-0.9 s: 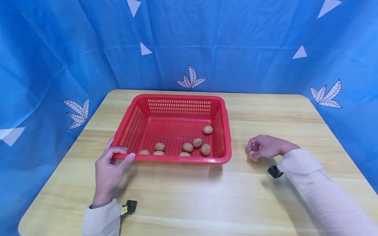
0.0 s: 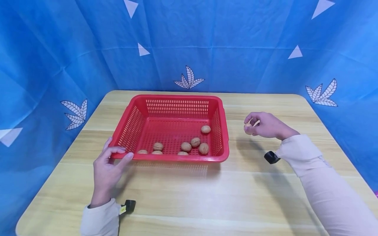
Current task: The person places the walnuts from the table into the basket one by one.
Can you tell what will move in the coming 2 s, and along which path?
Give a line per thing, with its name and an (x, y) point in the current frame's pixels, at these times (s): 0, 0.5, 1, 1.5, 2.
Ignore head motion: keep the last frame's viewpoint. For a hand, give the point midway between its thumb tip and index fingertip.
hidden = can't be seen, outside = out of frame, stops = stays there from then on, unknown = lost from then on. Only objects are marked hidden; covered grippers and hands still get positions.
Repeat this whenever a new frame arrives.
brown walnut: (249, 128) (242, 117) (220, 115) (207, 117) (201, 133)
right hand: (243, 128) (237, 117) (216, 114) (203, 116) (215, 115)

